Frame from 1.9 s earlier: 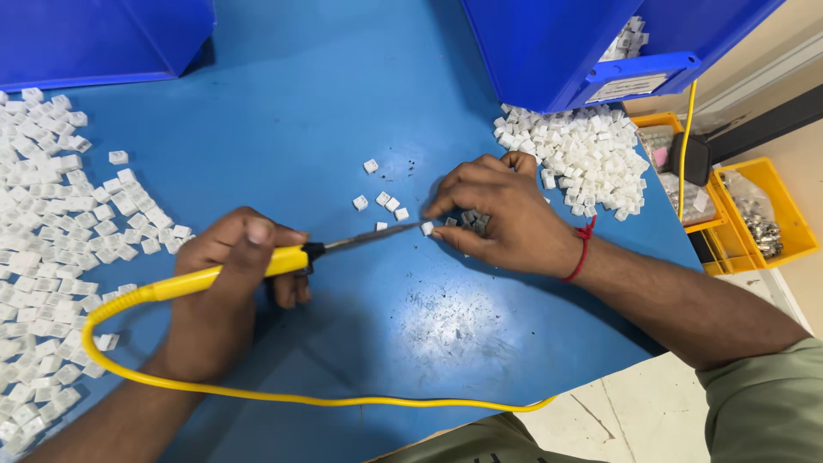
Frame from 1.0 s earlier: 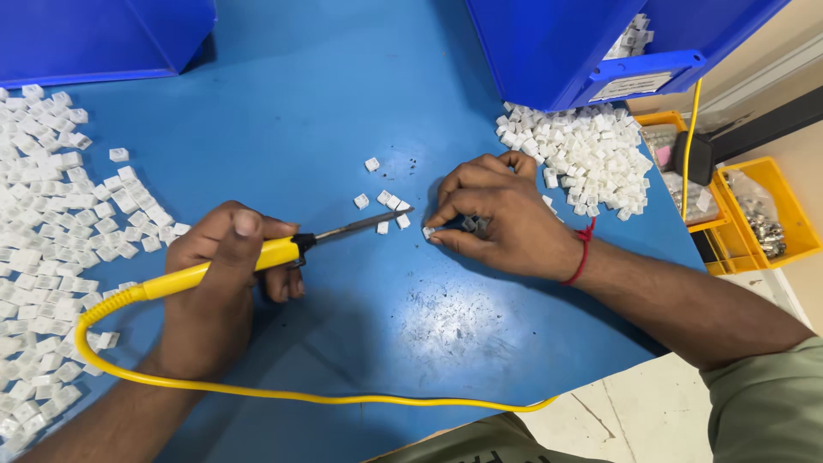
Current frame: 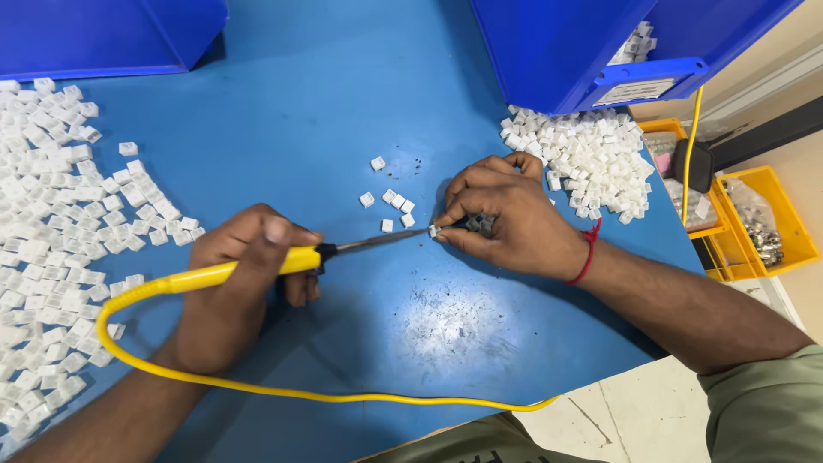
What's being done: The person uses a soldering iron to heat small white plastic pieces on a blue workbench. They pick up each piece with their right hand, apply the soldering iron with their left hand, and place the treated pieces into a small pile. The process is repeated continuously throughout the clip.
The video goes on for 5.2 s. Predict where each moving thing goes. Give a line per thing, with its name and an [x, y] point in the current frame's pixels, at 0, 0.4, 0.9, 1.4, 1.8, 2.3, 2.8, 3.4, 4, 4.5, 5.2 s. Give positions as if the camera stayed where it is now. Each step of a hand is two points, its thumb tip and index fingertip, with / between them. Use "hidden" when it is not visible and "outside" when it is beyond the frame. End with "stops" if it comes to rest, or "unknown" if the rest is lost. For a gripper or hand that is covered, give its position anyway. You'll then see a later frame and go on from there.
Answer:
yellow soldering iron: [285, 261] [281, 253] [278, 249] [288, 261] [292, 262] [279, 254] [273, 244] [271, 246] [274, 244] [271, 245] [261, 229]
small white plastic piece: [433, 230] [435, 232] [433, 235] [435, 232] [436, 231] [432, 233] [415, 226] [415, 226] [415, 226] [411, 226] [384, 211]
left hand: [276, 224]/[312, 249] [260, 214]/[303, 240] [256, 211]/[303, 238] [280, 226]/[312, 249] [288, 230]/[316, 252] [261, 214]/[303, 242] [248, 204]/[296, 233] [246, 206]/[294, 232] [252, 208]/[298, 233] [247, 206]/[295, 232] [210, 193]/[269, 215]
right hand: [441, 244]/[446, 233] [445, 237]/[439, 230] [441, 246]/[433, 233] [447, 241]/[446, 233] [446, 244]/[445, 232] [444, 248]/[449, 236] [474, 255]/[466, 207] [443, 245]/[454, 227] [437, 259]/[444, 217] [430, 254]/[428, 225] [433, 262]/[417, 210]

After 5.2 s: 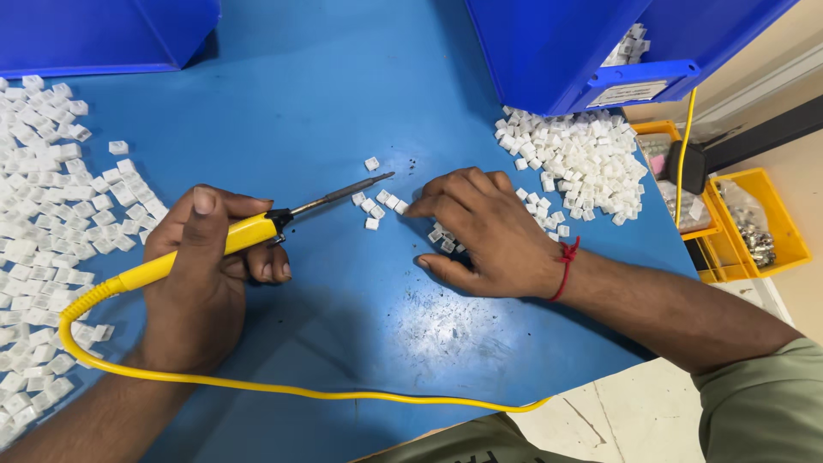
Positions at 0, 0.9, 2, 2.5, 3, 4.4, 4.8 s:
yellow soldering iron: [251, 230] [257, 241] [254, 237] [260, 252] [269, 261] [259, 251] [269, 257]
small white plastic piece: [383, 197] [348, 172] stops
small white plastic piece: [392, 202] [363, 176] stops
small white plastic piece: [401, 207] [375, 181] stops
left hand: [199, 195]/[259, 216] [221, 203]/[275, 225] [215, 200]/[270, 223] [224, 208]/[281, 238] [253, 220]/[293, 252] [231, 206]/[282, 238] [249, 216]/[291, 246]
right hand: [424, 264]/[408, 213] [428, 249]/[431, 227] [428, 246]/[418, 225] [427, 247]/[426, 233] [427, 247]/[426, 232] [428, 249]/[422, 234] [431, 245]/[431, 234]

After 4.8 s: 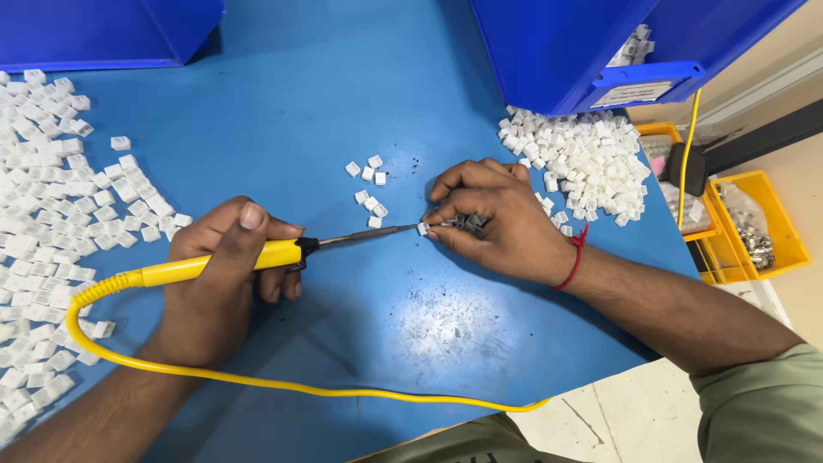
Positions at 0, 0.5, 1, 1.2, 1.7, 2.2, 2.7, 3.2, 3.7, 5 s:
yellow soldering iron: [273, 253] [276, 256] [261, 241] [257, 239] [257, 240] [258, 239] [271, 256] [282, 258] [269, 247] [279, 257]
small white plastic piece: [423, 228] [422, 227] [420, 224] [378, 189] stops
left hand: [253, 212]/[294, 243] [263, 214]/[303, 245] [229, 196]/[282, 229] [219, 193]/[278, 225] [219, 196]/[278, 227] [220, 198]/[276, 227] [246, 218]/[289, 242] [267, 223]/[303, 246] [243, 209]/[289, 235] [264, 221]/[302, 244]
right hand: [434, 242]/[434, 231] [434, 241]/[432, 230] [431, 252]/[428, 225] [438, 242]/[432, 205] [462, 238]/[438, 209] [436, 237]/[425, 220] [435, 238]/[429, 227] [434, 237]/[433, 228] [427, 240]/[435, 225] [432, 237]/[428, 229]

